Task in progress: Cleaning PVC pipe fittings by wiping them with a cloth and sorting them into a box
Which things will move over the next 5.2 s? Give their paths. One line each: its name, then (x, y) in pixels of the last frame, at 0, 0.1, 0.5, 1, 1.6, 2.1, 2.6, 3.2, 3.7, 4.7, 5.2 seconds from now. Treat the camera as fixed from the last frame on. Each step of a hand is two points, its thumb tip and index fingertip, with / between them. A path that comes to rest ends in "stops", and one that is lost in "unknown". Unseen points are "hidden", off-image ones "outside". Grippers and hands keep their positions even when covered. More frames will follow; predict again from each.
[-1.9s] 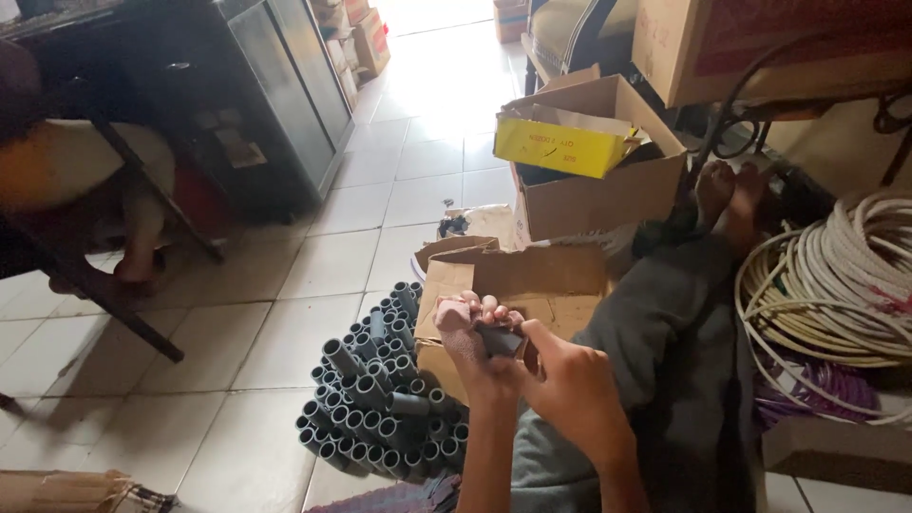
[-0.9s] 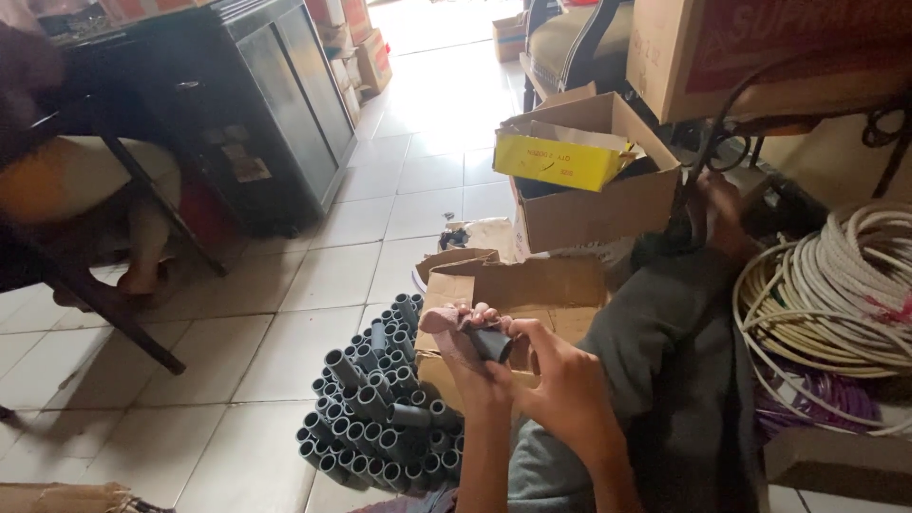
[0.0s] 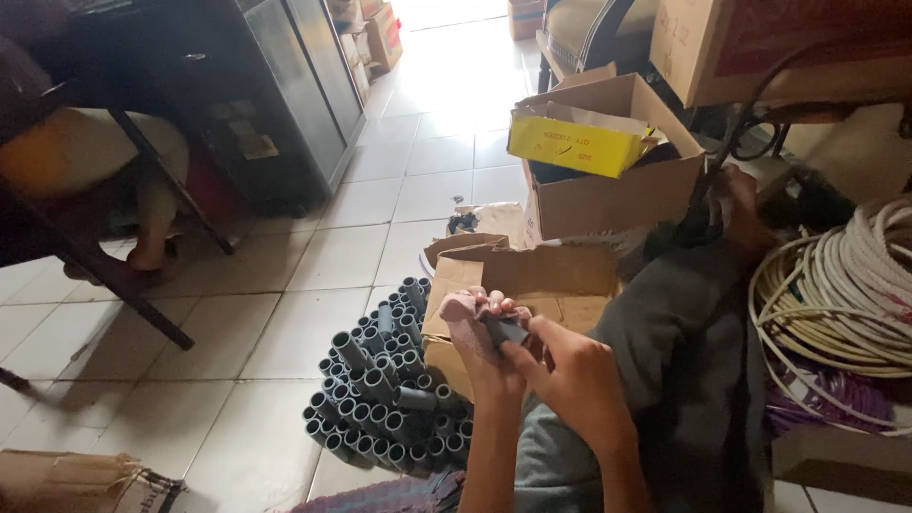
pink cloth: (462, 315) (457, 315) (465, 311) (465, 309) (457, 311) (466, 307) (459, 310) (457, 306) (459, 307) (458, 306) (466, 293)
gray PVC pipe fitting: (504, 332) (499, 332) (508, 329) (507, 325) (498, 326) (505, 327) (499, 327) (496, 326) (497, 327) (499, 325) (504, 308)
left hand: (464, 296)/(480, 306) (455, 294)/(477, 305) (469, 293)/(484, 302) (472, 289)/(482, 301) (451, 295)/(475, 300) (480, 292)/(484, 301) (467, 289)/(476, 301) (460, 283)/(477, 296) (462, 281)/(473, 297) (443, 287)/(474, 298) (451, 294)/(502, 266)
right hand: (510, 350)/(531, 349) (507, 362)/(519, 327) (514, 344)/(538, 354) (513, 345)/(523, 320) (502, 350)/(517, 322) (515, 338)/(534, 351) (508, 342)/(523, 349) (501, 355)/(523, 335) (499, 350)/(518, 322) (501, 340)/(526, 342) (507, 332)/(531, 323)

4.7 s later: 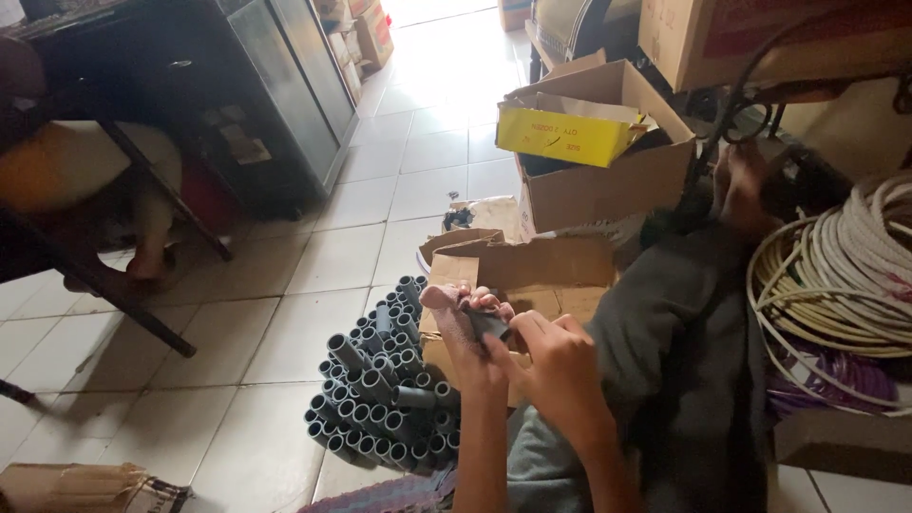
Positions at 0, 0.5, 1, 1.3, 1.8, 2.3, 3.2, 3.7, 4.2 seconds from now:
pink cloth: (446, 306) (452, 294) (501, 301) (500, 331) (502, 335) (507, 328) (508, 327) (520, 325) (495, 326)
gray PVC pipe fitting: (487, 325) (490, 308) (541, 305) (529, 312) (535, 307) (542, 306) (539, 303) (548, 313) (610, 313)
left hand: (430, 288)/(462, 298) (437, 295)/(487, 265) (452, 295)/(528, 296) (457, 302)/(503, 260) (440, 301)/(480, 239) (459, 295)/(494, 234) (447, 293)/(498, 243) (491, 281)/(525, 282) (466, 303)/(479, 338)
right hand: (488, 340)/(514, 341) (493, 332)/(517, 322) (547, 321)/(545, 286) (539, 331)/(537, 299) (538, 330)/(546, 289) (545, 328)/(563, 273) (541, 328)/(552, 283) (542, 328)/(544, 295) (584, 323)/(613, 297)

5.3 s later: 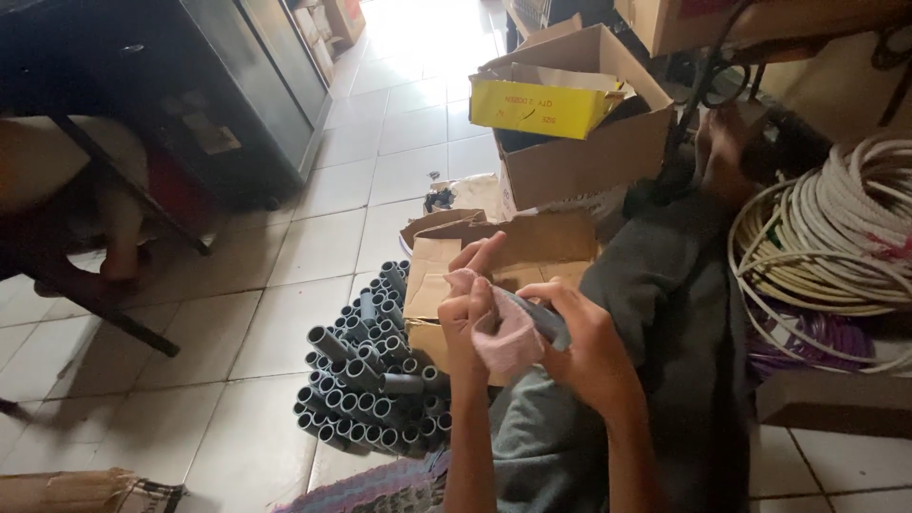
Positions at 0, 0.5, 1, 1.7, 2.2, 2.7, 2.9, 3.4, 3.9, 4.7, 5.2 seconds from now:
pink cloth: (503, 331) (457, 333) (446, 324) (452, 317) (435, 330) (441, 337) (418, 325) (528, 304) (509, 352) hidden hidden
gray PVC pipe fitting: (533, 316) (492, 310) (484, 307) (478, 302) (463, 319) (482, 323) (528, 313) (566, 262) (477, 288) (291, 384) hidden
left hand: (483, 281)/(509, 263) (438, 284)/(468, 258) (431, 281)/(466, 254) (437, 276)/(466, 250) (425, 285)/(450, 261) (422, 290)/(455, 271) (452, 305)/(415, 315) (523, 324)/(541, 299) (447, 300)/(446, 280) (298, 384)/(285, 370) (285, 373)/(291, 365)
right hand: (518, 326)/(513, 292) (491, 336)/(518, 320) (495, 323)/(514, 323) (478, 326)/(494, 304) (478, 329)/(494, 346) (488, 335)/(516, 357) (543, 324)/(543, 333) (572, 281)/(584, 265) (494, 326)/(498, 290) unknown

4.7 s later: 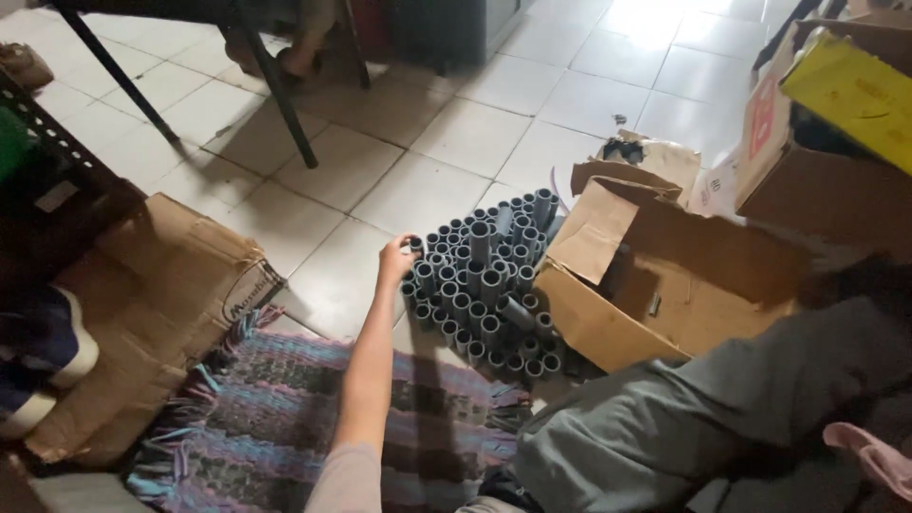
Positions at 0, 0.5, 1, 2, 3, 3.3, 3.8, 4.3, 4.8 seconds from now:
gray PVC pipe fitting: hidden hidden hidden hidden outside outside (885, 327) outside outside
left hand: (419, 253)/(414, 234) (421, 238)/(426, 234) (603, 225)/(629, 211) (760, 490)/(781, 475) outside outside (814, 267)/(911, 318) (847, 289)/outside (851, 295)/outside

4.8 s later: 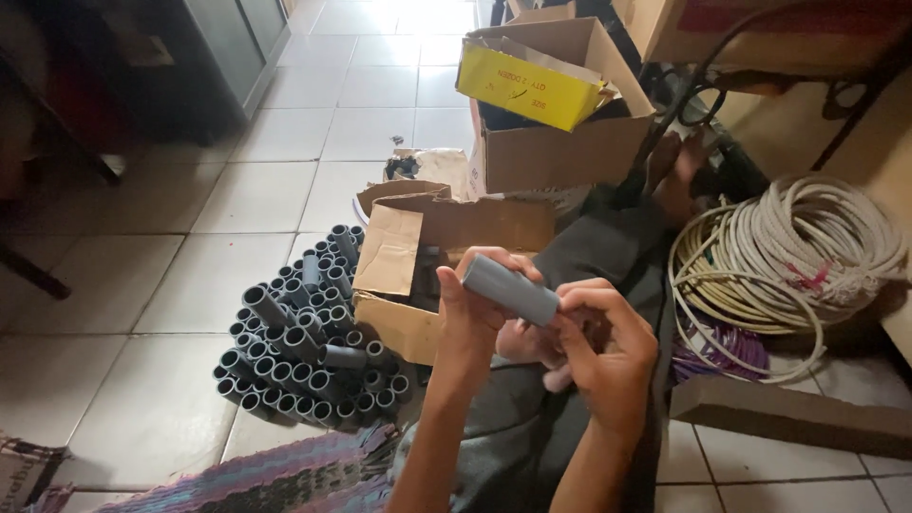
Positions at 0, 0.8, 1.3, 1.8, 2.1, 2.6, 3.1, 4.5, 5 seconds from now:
pink cloth: (539, 349) (564, 365) (563, 355) (582, 354) (597, 364) (609, 372) (606, 362) (538, 290) (500, 312)
gray PVC pipe fitting: (510, 289) (511, 285) (527, 285) (548, 290) (562, 305) (561, 325) (562, 307) (611, 310) (679, 318)
left hand: (440, 275)/(511, 271) (436, 269)/(505, 254) (461, 281)/(512, 248) (512, 307)/(517, 260) (528, 319)/(522, 294) (512, 321)/(528, 319) (524, 315)/(528, 297) (500, 279)/(506, 274) (417, 256)/(431, 257)
right hand: (554, 314)/(560, 314) (548, 312)/(545, 304) (558, 296)/(573, 294) (593, 306)/(607, 297) (599, 316)/(633, 304) (594, 329)/(614, 326) (616, 314)/(612, 304) (623, 328)/(635, 303) (695, 331)/(721, 304)

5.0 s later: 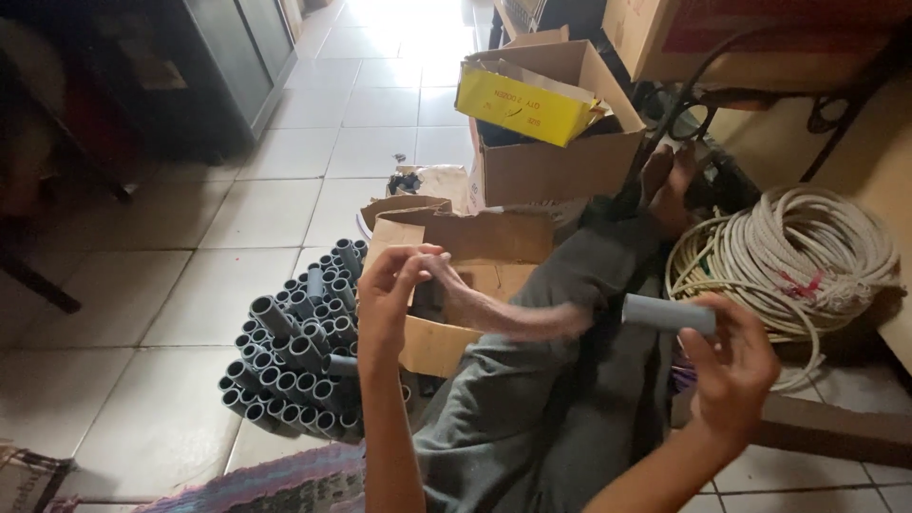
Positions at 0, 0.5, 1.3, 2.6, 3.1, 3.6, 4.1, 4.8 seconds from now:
pink cloth: (499, 311) (499, 314) (527, 310) (552, 373) (544, 375) (536, 376) (528, 377) (505, 383)
gray PVC pipe fitting: (668, 316) (533, 306) (562, 296) (548, 323) (535, 311) (523, 315) (520, 322) (510, 327)
left hand: (421, 258)/(434, 260) (485, 271)/(491, 271) (536, 318)/(530, 261) (554, 349)/(549, 335) (548, 315)/(542, 305) (534, 324)/(539, 316) (529, 351)/(525, 334) (525, 348)/(535, 324)
right hand: (683, 327)/(707, 302) (548, 312)/(557, 266) (565, 305)/(562, 283) (547, 337)/(531, 293) (508, 303)/(531, 293) (492, 318)/(505, 294) (488, 334)/(496, 305) (510, 349)/(516, 291)

